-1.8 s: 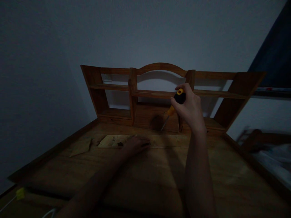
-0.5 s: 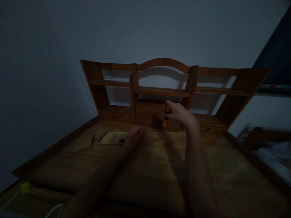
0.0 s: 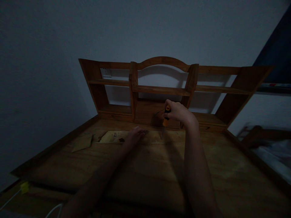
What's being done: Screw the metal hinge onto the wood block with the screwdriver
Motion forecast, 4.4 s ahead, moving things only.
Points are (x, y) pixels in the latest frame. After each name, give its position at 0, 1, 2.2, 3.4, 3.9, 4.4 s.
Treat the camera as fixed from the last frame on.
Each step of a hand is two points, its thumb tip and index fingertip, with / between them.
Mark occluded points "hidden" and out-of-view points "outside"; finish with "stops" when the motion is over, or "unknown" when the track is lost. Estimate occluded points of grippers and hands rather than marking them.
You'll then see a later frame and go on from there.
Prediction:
yellow and black screwdriver: (166, 119) (167, 119) (166, 119) (166, 119) (157, 117) (93, 132)
metal hinge: hidden hidden hidden (104, 123) (91, 131) (77, 141)
left hand: (143, 133)/(144, 132) (142, 129)/(143, 129) (141, 133)/(143, 127) (106, 122)/(105, 121) unknown
right hand: (165, 115)/(166, 108) (165, 115)/(166, 109) (165, 115)/(166, 109) (165, 115)/(166, 108) (153, 115)/(156, 111) (92, 140)/(79, 133)

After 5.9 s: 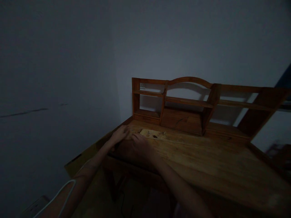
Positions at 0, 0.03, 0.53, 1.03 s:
left hand: (129, 131)/(129, 128) (130, 132)/(130, 128) (155, 142)/(154, 131) (176, 144)/(174, 133)
right hand: (133, 143)/(130, 139) (136, 143)/(133, 139) (194, 160)/(188, 158) (241, 178)/(233, 176)

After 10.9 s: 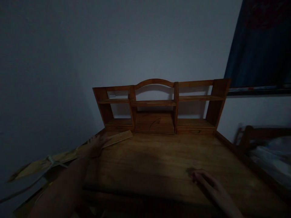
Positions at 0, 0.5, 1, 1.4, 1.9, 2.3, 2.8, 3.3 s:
long wooden plank: hidden hidden (91, 137) (126, 134) (151, 142) (147, 144) (144, 144) (143, 144)
right hand: (198, 175)/(193, 178) (198, 176)/(193, 178) (199, 176)/(194, 178) (199, 175)/(194, 178) (199, 173)/(195, 176) (200, 172)/(195, 176) (202, 169)/(198, 171) (201, 169)/(199, 172)

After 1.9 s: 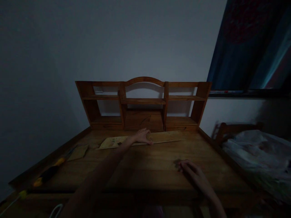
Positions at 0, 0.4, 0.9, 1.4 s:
long wooden plank: (141, 139) (137, 141) (134, 141) (133, 141)
left hand: (151, 145)/(150, 134) (148, 145)/(147, 135) (144, 143)/(143, 133) (139, 146)/(139, 136)

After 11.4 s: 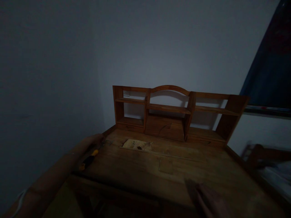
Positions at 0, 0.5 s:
right hand: (203, 198)/(196, 189) (207, 190)/(201, 182)

